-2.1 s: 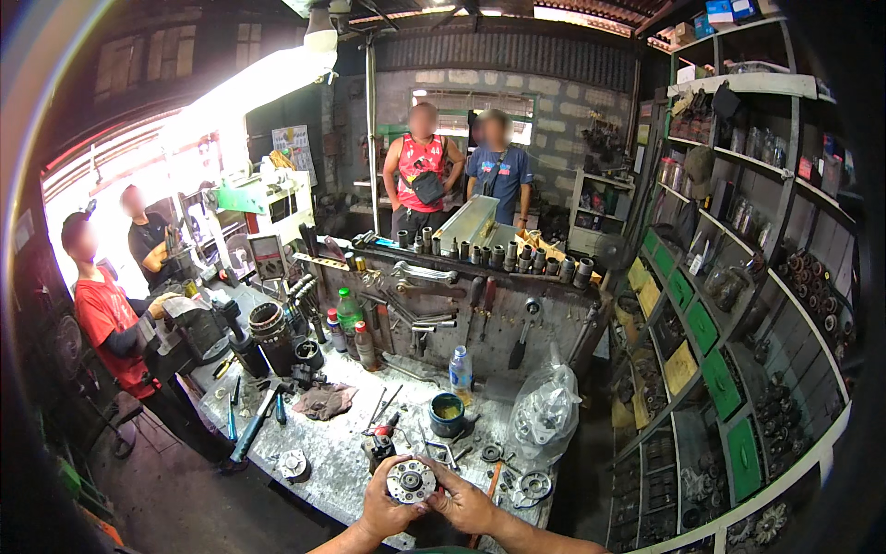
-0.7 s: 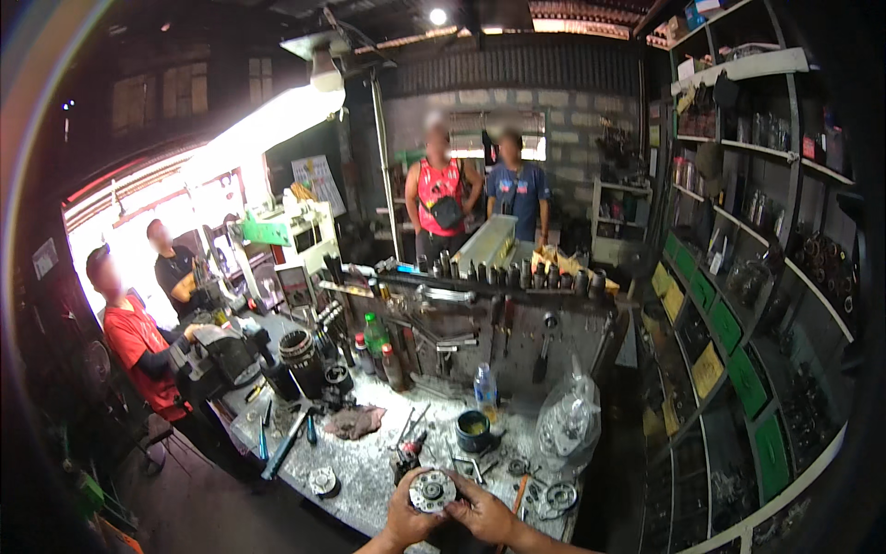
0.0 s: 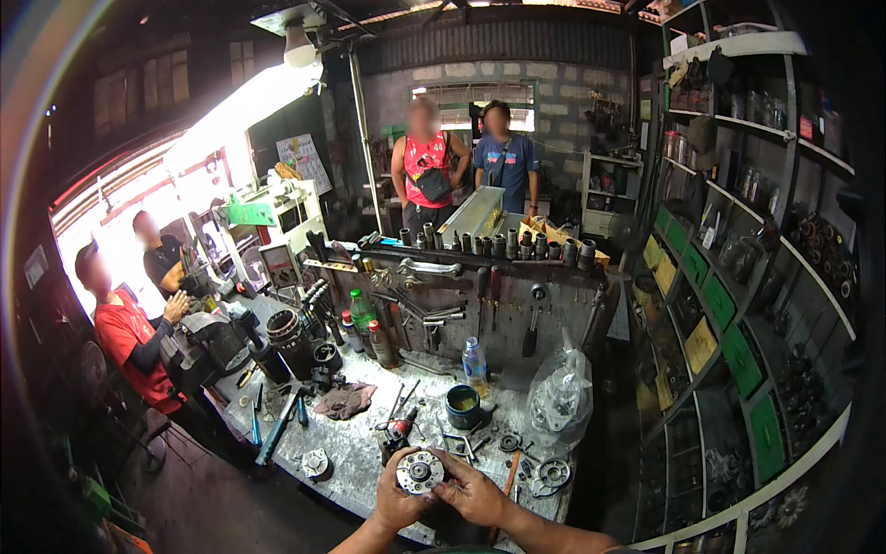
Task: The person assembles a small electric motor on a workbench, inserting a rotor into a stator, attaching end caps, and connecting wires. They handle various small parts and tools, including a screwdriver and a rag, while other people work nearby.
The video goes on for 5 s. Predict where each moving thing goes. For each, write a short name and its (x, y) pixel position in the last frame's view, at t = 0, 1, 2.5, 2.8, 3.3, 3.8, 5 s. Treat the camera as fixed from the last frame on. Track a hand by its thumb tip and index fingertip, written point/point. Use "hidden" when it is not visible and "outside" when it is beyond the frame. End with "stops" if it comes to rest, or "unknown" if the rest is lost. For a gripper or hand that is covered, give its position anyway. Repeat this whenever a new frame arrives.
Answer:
round metal motor end cap: (316, 464) (316, 464) (316, 464) (325, 465) (367, 531) outside outside
dirty pink and dark blue rag: (345, 400) (345, 400) (419, 422) (501, 485) (556, 517) (552, 549) outside
left hand: (439, 495)/(415, 450) (449, 508)/(423, 453) (400, 471)/(400, 442) (341, 478)/(318, 446) (388, 546)/(353, 509) outside/(529, 553) (468, 538)/(494, 533)
right hand: (434, 486)/(430, 452) (442, 494)/(437, 451) (442, 438)/(467, 403) (561, 495)/(557, 447) (571, 518)/(559, 488) (553, 541)/(539, 532) (497, 550)/(488, 527)

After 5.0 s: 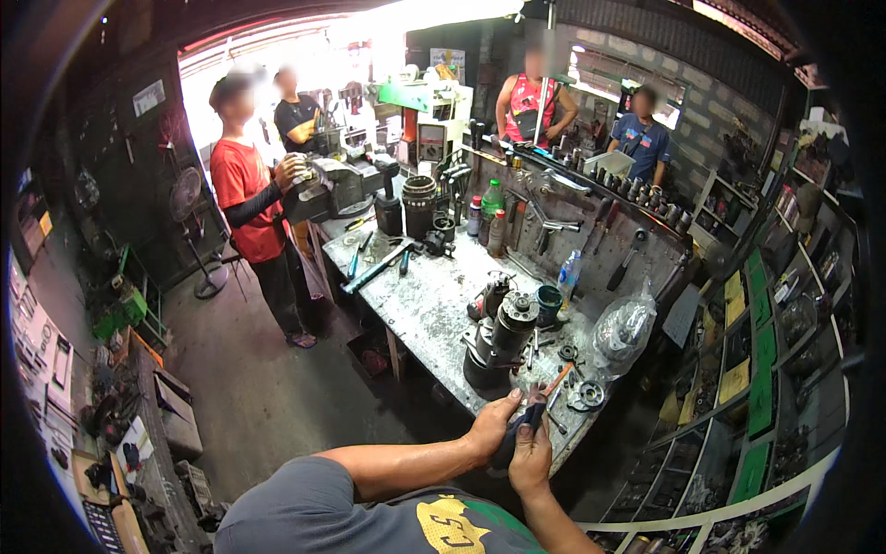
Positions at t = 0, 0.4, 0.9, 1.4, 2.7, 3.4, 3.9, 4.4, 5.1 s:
round metal motor end cap: (515, 421) (506, 434) (512, 421) (532, 413) (383, 348) (394, 332) (403, 327) (406, 325) (419, 283)
dirty pink and dark blue rag: (523, 427) (516, 432) (521, 416) (563, 412) (437, 296) stops
left hand: (517, 397)/(535, 408) (502, 400)/(520, 408) (515, 399)/(532, 405) (523, 372)/(553, 392) (374, 322)/(400, 337) (396, 311)/(421, 330) (393, 310)/(423, 331) (397, 315)/(424, 332) (419, 343)/(427, 367)
right hand: (539, 412)/(536, 395) (522, 422)/(524, 407) (523, 425)/(531, 399) (580, 414)/(576, 397) (379, 367)/(402, 328) (375, 346)/(401, 308) (385, 337)/(410, 302) (386, 336)/(414, 298) (397, 318)/(442, 267)

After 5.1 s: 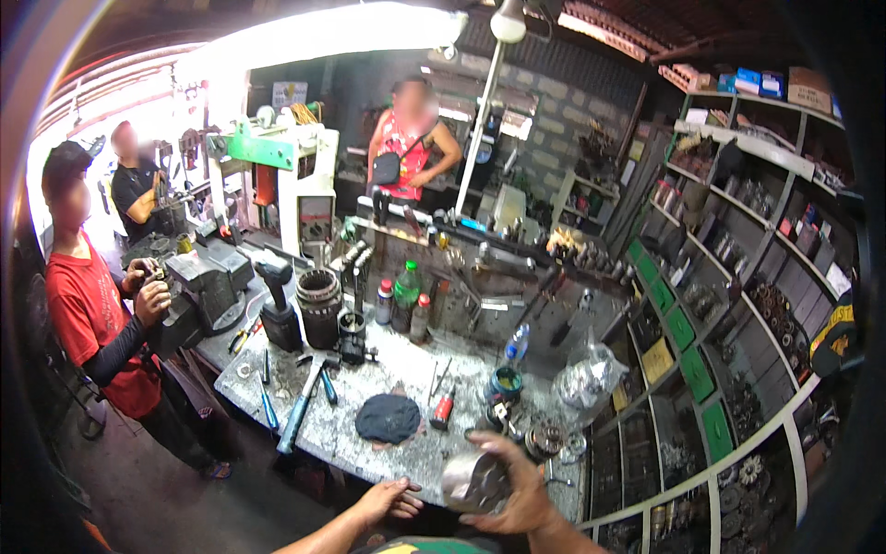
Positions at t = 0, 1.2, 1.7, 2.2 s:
round metal motor end cap: (475, 482) (626, 402) (602, 403) (598, 396)
left hand: (404, 481)/(417, 494) (332, 520)/(325, 522) outside (354, 544)/(340, 549)
right hand: (458, 520)/(478, 446) (651, 397)/(625, 388) (608, 411)/(598, 388) (598, 412)/(598, 376)

